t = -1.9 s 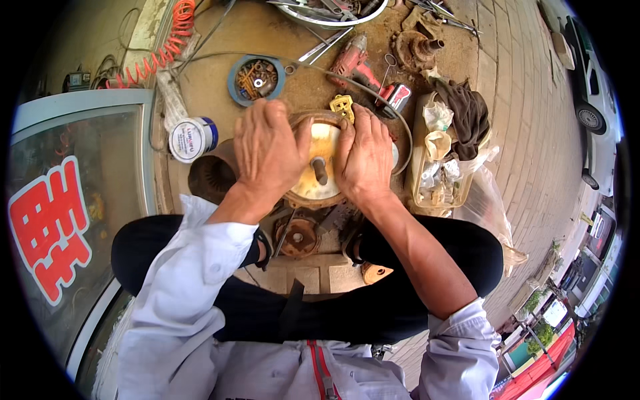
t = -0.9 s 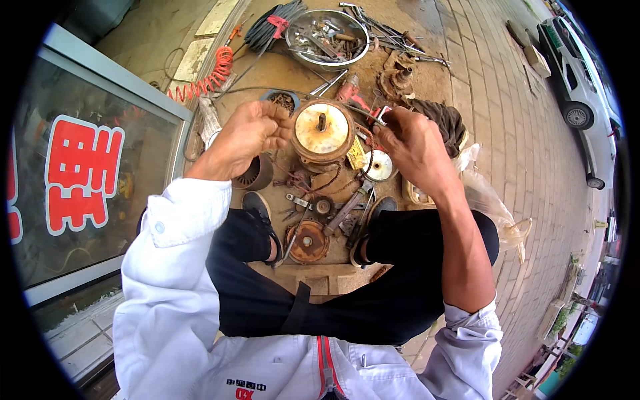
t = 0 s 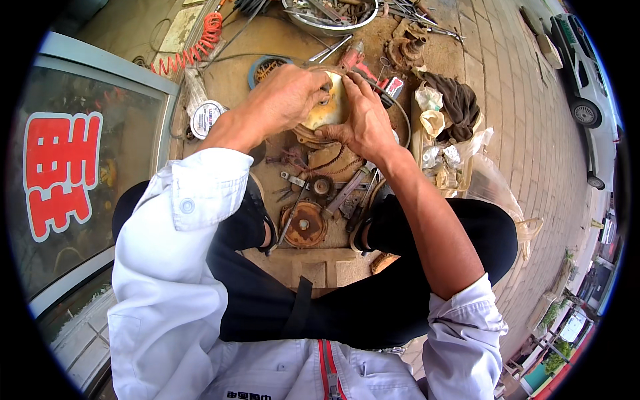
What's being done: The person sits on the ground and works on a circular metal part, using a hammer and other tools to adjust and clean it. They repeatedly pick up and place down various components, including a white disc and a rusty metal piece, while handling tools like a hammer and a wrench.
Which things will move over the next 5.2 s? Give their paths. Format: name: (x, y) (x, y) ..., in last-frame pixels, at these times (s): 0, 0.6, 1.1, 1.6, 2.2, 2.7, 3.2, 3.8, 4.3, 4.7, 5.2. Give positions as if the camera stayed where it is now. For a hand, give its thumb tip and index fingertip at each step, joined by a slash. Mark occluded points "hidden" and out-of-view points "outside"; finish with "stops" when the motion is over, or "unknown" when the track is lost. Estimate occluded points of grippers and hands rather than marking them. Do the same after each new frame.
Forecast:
left hand: (324, 95)/(327, 86) (326, 95)/(325, 86) (322, 93)/(323, 83) (323, 94)/(324, 83) (325, 121)/(297, 88) (328, 125)/(303, 80) (329, 132)/(297, 79) (330, 131)/(303, 79) (335, 130)/(293, 83) (341, 130)/(297, 82) (336, 131)/(301, 83)
right hand: (323, 135)/(347, 76) (325, 130)/(346, 78) (323, 126)/(342, 75) (321, 126)/(344, 88) (315, 72)/(317, 81) (314, 56)/(314, 89) (338, 46)/(321, 83) (312, 48)/(318, 90) (350, 41)/(328, 78) (405, 38)/(379, 56) (320, 42)/(325, 79)

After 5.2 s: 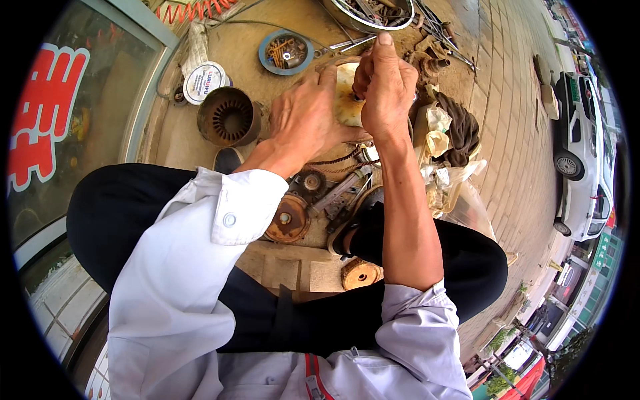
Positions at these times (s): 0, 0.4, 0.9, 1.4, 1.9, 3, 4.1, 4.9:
left hand: (359, 131)/(334, 69) (358, 132)/(337, 69) (356, 129)/(337, 66) (355, 125)/(338, 66) (353, 128)/(339, 66) (357, 117)/(334, 67) (322, 98)/(322, 96) (326, 105)/(325, 94)
right hand: (386, 35)/(373, 74) (381, 35)/(377, 74) (397, 37)/(381, 71) (476, 59)/(459, 70) (393, 39)/(374, 76) (463, 53)/(466, 78) (484, 121)/(491, 131) (481, 129)/(488, 130)

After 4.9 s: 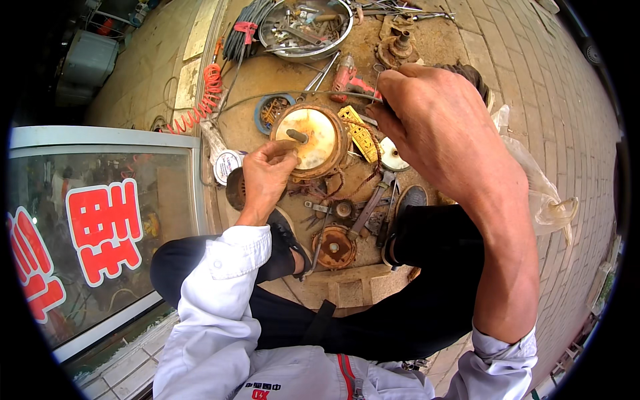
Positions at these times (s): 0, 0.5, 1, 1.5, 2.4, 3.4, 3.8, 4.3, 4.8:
left hand: (294, 154)/(293, 145) (294, 148)/(293, 141) (296, 150)/(290, 138) (301, 150)/(285, 136) (302, 146)/(289, 133) (300, 142)/(298, 131) (303, 144)/(299, 132) (209, 161)/(202, 134) (204, 151)/(195, 128)
right hand: (383, 111)/(399, 103) (384, 114)/(402, 108) (388, 116)/(404, 110) (381, 117)/(402, 110) (379, 118)/(397, 112) (374, 125)/(394, 118) (402, 118)/(424, 120) (364, 207)/(378, 212) (381, 194)/(380, 198)

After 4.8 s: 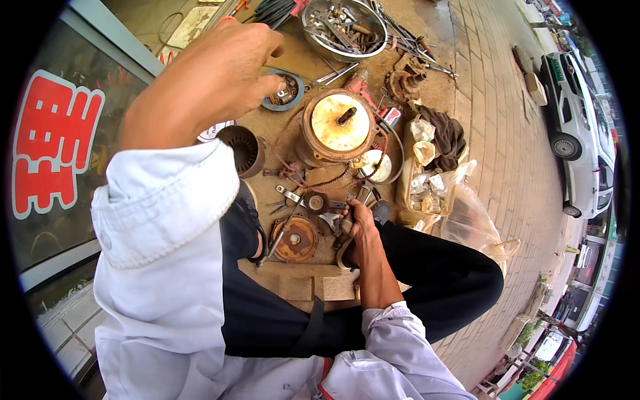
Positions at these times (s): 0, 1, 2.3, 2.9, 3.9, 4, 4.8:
claw hammer: (341, 210) (367, 146) (359, 147) (351, 143) (345, 221) stops
left hand: (269, 84)/(264, 56) (266, 83)/(258, 56) (265, 85)/(259, 58) (265, 90)/(260, 63) (251, 93)/(254, 59) (252, 93)/(256, 59) (228, 105)/(233, 66)
right hand: (348, 199)/(346, 203) (382, 172)/(401, 174) (376, 168)/(395, 171) (371, 163)/(386, 167) (332, 231)/(342, 228) (331, 231)/(340, 226) (305, 231)/(320, 227)

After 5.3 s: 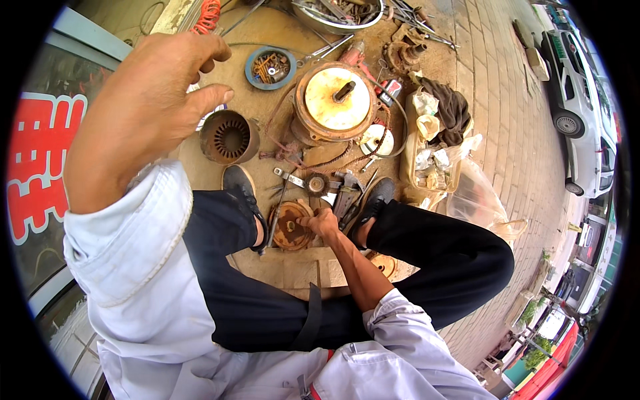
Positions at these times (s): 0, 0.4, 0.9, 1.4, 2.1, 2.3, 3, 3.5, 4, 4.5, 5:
rusty round metal cover with center hole: (292, 225) (302, 229) (294, 233) (315, 236) (394, 81) (390, 64) (392, 23) (427, 24) (470, 32) (445, 40) (377, 54)
left hand: (214, 93)/(218, 55) (224, 94)/(223, 58) (230, 95)/(227, 63) (224, 103)/(223, 69) (331, 54)/(317, 53) (321, 23)/(317, 49) outside/(296, 29) (332, 21)/outside (295, 18)/outside (310, 32)/outside (316, 32)/(299, 37)
right hand: (297, 221)/(313, 220) (302, 230)/(319, 225) (305, 241)/(310, 232) (325, 236)/(333, 222) (425, 90)/(399, 80) (435, 46)/(395, 65) (457, 21)/(423, 74) (444, 80)/(455, 30) (472, 87)/(494, 71) (454, 88)/(485, 49) (409, 69)/(402, 92)

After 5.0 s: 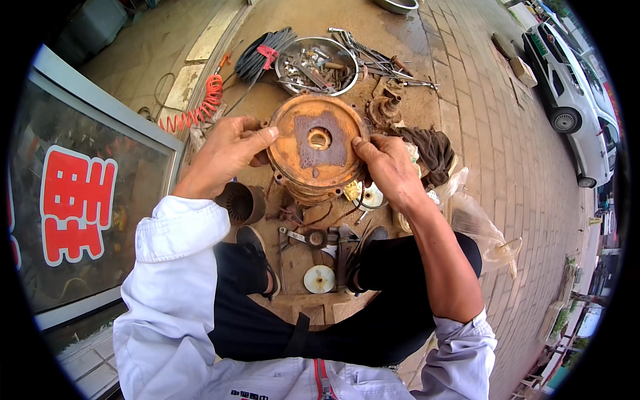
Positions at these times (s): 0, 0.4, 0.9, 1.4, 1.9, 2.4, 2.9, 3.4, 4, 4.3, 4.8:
rusty round metal cover with center hole: (318, 141) (317, 159) (315, 167) stops
left hand: (277, 131)/(272, 130) (282, 157)/(278, 161) (280, 169)/(272, 173) (287, 173)/(271, 182) (288, 175)/(270, 182) (302, 210)/(271, 154) (301, 211)/(273, 157) (299, 209)/(272, 156) (300, 205)/(273, 155) (299, 187)/(273, 155) (295, 174)/(295, 174)
right hand: (356, 140)/(359, 157) (351, 152)/(360, 166) (343, 157)/(354, 170) (343, 156)/(350, 166) (342, 157)/(348, 166) (326, 189)/(348, 152) (332, 211)/(350, 148) (336, 212)/(350, 147) (334, 205)/(350, 147) (335, 200)/(369, 155) (328, 261)/(339, 259)

